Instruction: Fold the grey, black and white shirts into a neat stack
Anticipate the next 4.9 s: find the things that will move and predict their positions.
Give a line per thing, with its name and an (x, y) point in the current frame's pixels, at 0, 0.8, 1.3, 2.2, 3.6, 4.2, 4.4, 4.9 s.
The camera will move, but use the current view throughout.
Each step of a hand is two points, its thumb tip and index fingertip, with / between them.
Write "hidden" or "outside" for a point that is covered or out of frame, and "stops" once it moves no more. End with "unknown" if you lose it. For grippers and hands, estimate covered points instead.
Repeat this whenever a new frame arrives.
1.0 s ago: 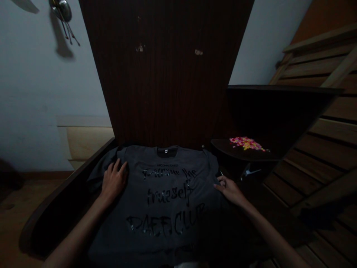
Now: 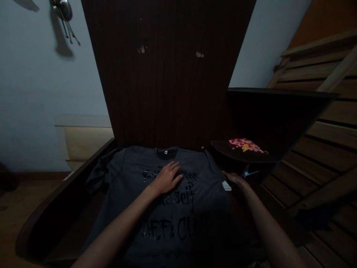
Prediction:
left hand: (182, 176)/(182, 168) (194, 183)/(195, 178) (194, 185)/(199, 178) (190, 165)/(186, 155) (180, 172)/(178, 164) (105, 161)/(105, 160) (102, 152)/(101, 153) (118, 140)/(118, 136)
right hand: (220, 170)/(223, 176) (206, 156)/(203, 157) (199, 172)/(198, 163) (208, 181)/(195, 169) (188, 164)/(192, 158) stops

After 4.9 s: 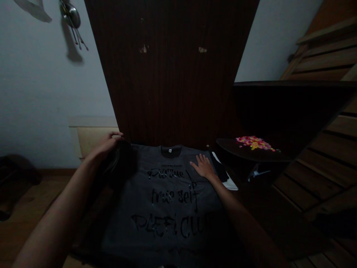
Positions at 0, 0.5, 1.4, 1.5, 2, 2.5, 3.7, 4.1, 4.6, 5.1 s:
left hand: (123, 138)/(123, 135) (153, 149)/(153, 150) (138, 148)/(134, 150) (140, 148)/(137, 149) (132, 147)/(131, 147) (138, 151)/(135, 160) (137, 151)/(131, 156) (137, 152)/(131, 154) (137, 151)/(131, 154) (133, 150)/(129, 149)
right hand: (190, 162)/(197, 156) (180, 161)/(179, 159) (161, 159)/(162, 159) (160, 162)/(163, 160) (160, 164)/(160, 159) (144, 173)/(149, 163) (123, 180)/(121, 178) (124, 184)/(121, 181) (122, 185)/(122, 182) (124, 202)/(127, 186)

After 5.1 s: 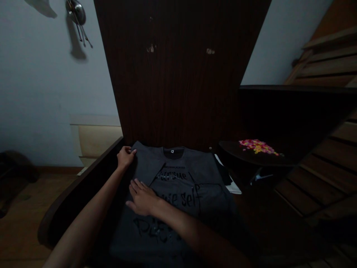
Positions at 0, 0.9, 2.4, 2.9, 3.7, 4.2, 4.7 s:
left hand: (135, 150)/(132, 149) (153, 162)/(150, 154) (157, 165)/(156, 162) (163, 159)/(168, 158) (162, 150)/(163, 146) (160, 151)/(158, 150) (160, 148)/(159, 145)
right hand: (126, 204)/(129, 187) (224, 184)/(219, 180) (188, 162)/(187, 161) (186, 157)/(185, 158) (183, 153)/(181, 151) (187, 151)/(188, 150) (189, 149)/(189, 150)

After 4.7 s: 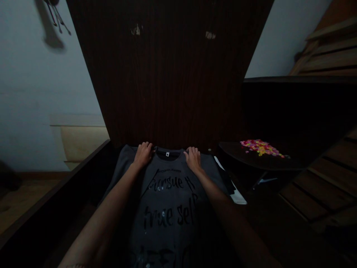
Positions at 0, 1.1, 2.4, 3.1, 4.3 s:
grey printed T-shirt: (166, 212) (165, 214) (167, 219) (168, 217) (175, 223)
left hand: (154, 151)/(153, 148) (135, 149)/(132, 144) (119, 171)/(117, 173) (125, 174)/(123, 170) (176, 191)/(174, 194)

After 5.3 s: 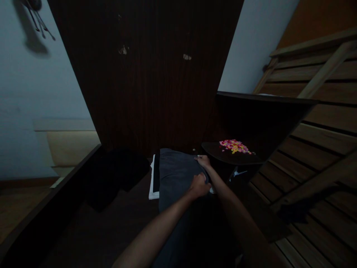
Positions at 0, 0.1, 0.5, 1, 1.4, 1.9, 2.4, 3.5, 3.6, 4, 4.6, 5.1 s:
grey printed T-shirt: (182, 206) (183, 205) (183, 207) (183, 205) (183, 203) (183, 204) (182, 204) (181, 200) (181, 200) (181, 201) (181, 198) (181, 193)
left hand: (208, 185)/(206, 181) (209, 190)/(207, 185) (180, 173)/(180, 172) (164, 161)/(160, 160) (167, 154)/(164, 154) (158, 154)/(157, 147) (160, 155)/(163, 152) (164, 146)/(163, 147) (164, 147)/(163, 148) (162, 154)/(157, 155) (163, 144)/(163, 146) (164, 132)/(166, 132)
right hand: (194, 158)/(197, 160) (194, 160)/(197, 160) (193, 160)/(196, 158) (190, 154)/(193, 154) (194, 157)/(194, 154) (196, 157)/(199, 152) (193, 157)/(196, 158) (193, 156)/(193, 155) (192, 156)/(193, 155) (191, 158)/(194, 156) (191, 151)/(193, 151) (199, 147)/(197, 141)

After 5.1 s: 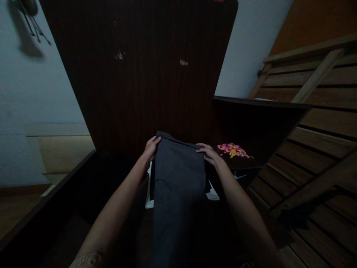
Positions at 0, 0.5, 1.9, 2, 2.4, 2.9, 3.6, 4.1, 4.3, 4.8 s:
grey printed T-shirt: (179, 199) (179, 200) (178, 206) (179, 204) (145, 200) (133, 198) (131, 201) stops
left hand: (162, 137)/(163, 136) (166, 140)/(166, 142) (168, 196)/(169, 189) (169, 203)/(168, 194) (143, 184)/(146, 178) (153, 172)/(152, 168) (166, 181)/(165, 181) (166, 179)/(166, 178) (164, 174)/(164, 173) (168, 187)/(171, 183)
right hand: (197, 151)/(195, 145) (187, 158)/(185, 157) (176, 144)/(181, 142) (177, 142)/(182, 140) (179, 148)/(185, 148) (185, 156)/(189, 159) (192, 169)/(196, 165) (196, 175)/(191, 174) (198, 166)/(191, 166) (201, 167)/(197, 166)

